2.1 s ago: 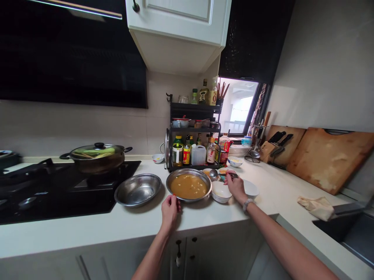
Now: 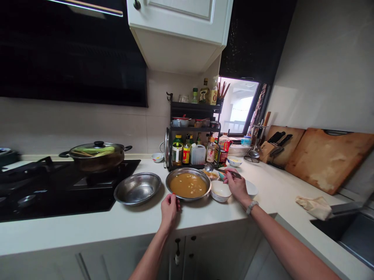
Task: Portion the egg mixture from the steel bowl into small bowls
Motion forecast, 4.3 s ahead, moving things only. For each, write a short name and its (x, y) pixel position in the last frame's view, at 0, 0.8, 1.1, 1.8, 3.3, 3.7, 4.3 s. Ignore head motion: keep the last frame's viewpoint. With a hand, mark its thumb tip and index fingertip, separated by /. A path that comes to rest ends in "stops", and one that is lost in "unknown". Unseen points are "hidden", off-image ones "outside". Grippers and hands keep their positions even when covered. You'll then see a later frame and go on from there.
small steel ladle: (220, 171) (221, 175) (223, 175) (215, 178) (224, 167) (228, 163) (215, 167)
left hand: (176, 192)/(177, 200) (176, 192)/(177, 200) (176, 192)/(177, 200) (176, 192)/(177, 200) (177, 192)/(180, 206) (176, 188)/(182, 204) (188, 182)/(188, 196)
right hand: (226, 171)/(224, 171) (231, 171)/(230, 172) (233, 170)/(233, 171) (224, 173)/(223, 175) (233, 162)/(233, 166) (238, 158)/(238, 163) (225, 172)/(218, 173)

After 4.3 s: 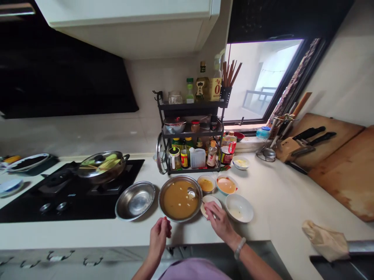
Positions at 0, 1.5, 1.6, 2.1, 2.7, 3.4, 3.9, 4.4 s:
small steel ladle: (200, 201) (202, 188) (200, 188) (196, 188) (178, 198) (202, 185) (203, 187) (200, 187)
left hand: (168, 218)/(169, 227) (198, 187)/(200, 186) (196, 187)/(199, 187) (190, 187)/(192, 186) (174, 205)/(175, 202) (199, 189)/(200, 187) (202, 190)/(203, 188) (194, 187)/(195, 186)
right hand: (208, 210)/(202, 208) (246, 211)/(242, 205) (251, 212)/(247, 206) (263, 211)/(260, 206) (264, 217)/(260, 212) (261, 219)/(257, 213) stops

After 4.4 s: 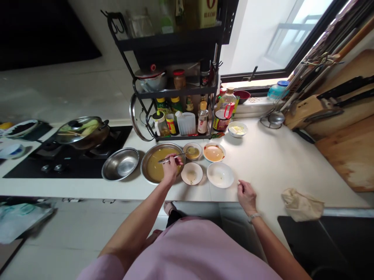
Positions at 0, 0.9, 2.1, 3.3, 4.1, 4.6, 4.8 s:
small steel ladle: (180, 156) (151, 166) (182, 156) (155, 166) (184, 157) (179, 156) (172, 157)
left hand: (173, 155)/(175, 154) (146, 173)/(149, 170) (175, 155)/(177, 155) (153, 178)/(156, 173) (181, 156)/(183, 156) (170, 156)/(173, 155) (161, 158)/(164, 157)

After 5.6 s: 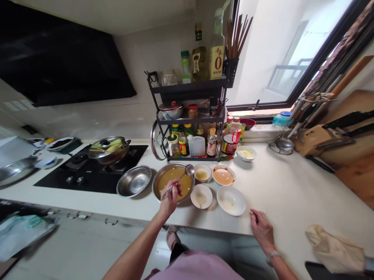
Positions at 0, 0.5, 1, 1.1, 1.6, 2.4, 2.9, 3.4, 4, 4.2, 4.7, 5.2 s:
small steel ladle: (181, 177) (197, 175) (190, 177) (187, 176) (163, 184) (181, 175) (195, 176) (191, 175) (164, 180) (159, 184) (173, 179) (194, 172)
left hand: (175, 185)/(179, 183) (196, 177)/(198, 177) (182, 174)/(185, 174) (178, 175)/(181, 174) (154, 186)/(157, 186) (176, 180)/(180, 179) (195, 177)/(198, 176) (183, 173)/(185, 172) (155, 182)/(159, 182) (153, 188)/(156, 187) (167, 185)/(172, 183) (193, 178)/(197, 176)
right hand: (252, 214)/(249, 211) (252, 214)/(249, 211) (256, 212)/(253, 208) (255, 211)/(253, 206) (243, 206)/(244, 201) (240, 207)/(244, 201) (228, 180)/(226, 174) unknown

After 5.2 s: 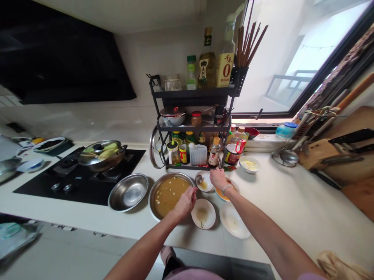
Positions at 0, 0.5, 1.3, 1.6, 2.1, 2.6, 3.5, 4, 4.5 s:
small steel ladle: (196, 186) (198, 185) (178, 183) (169, 189) (158, 203) (179, 196) (214, 194) (209, 191) (190, 193)
left hand: (195, 194)/(200, 191) (195, 185)/(197, 184) (170, 181)/(173, 181) (158, 190)/(162, 188) (155, 214)/(159, 210) (170, 201)/(174, 199) (208, 192)/(210, 192) (201, 187)/(203, 187) (180, 191)/(182, 189)
right hand: (212, 175)/(211, 175) (212, 176)/(211, 176) (210, 177)/(210, 181) (214, 175)/(214, 180) (246, 188)/(241, 187) (240, 192)/(236, 190) (237, 195)/(235, 192) stops

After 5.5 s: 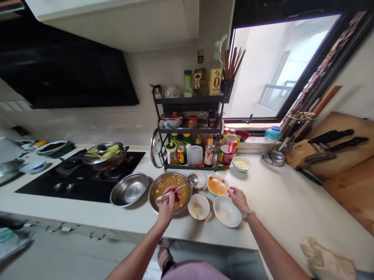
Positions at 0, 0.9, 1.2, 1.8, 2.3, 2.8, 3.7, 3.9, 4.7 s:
small steel ladle: (182, 186) (204, 186) (203, 184) (177, 185) (163, 190) (201, 185) (202, 185) (199, 184) (166, 191)
left hand: (174, 190)/(177, 189) (197, 183)/(198, 183) (195, 182)/(197, 181) (168, 185)/(170, 185) (162, 204)/(164, 199) (198, 187)/(200, 186) (195, 181)/(197, 182) (192, 181)/(194, 181) (165, 199)/(168, 194)

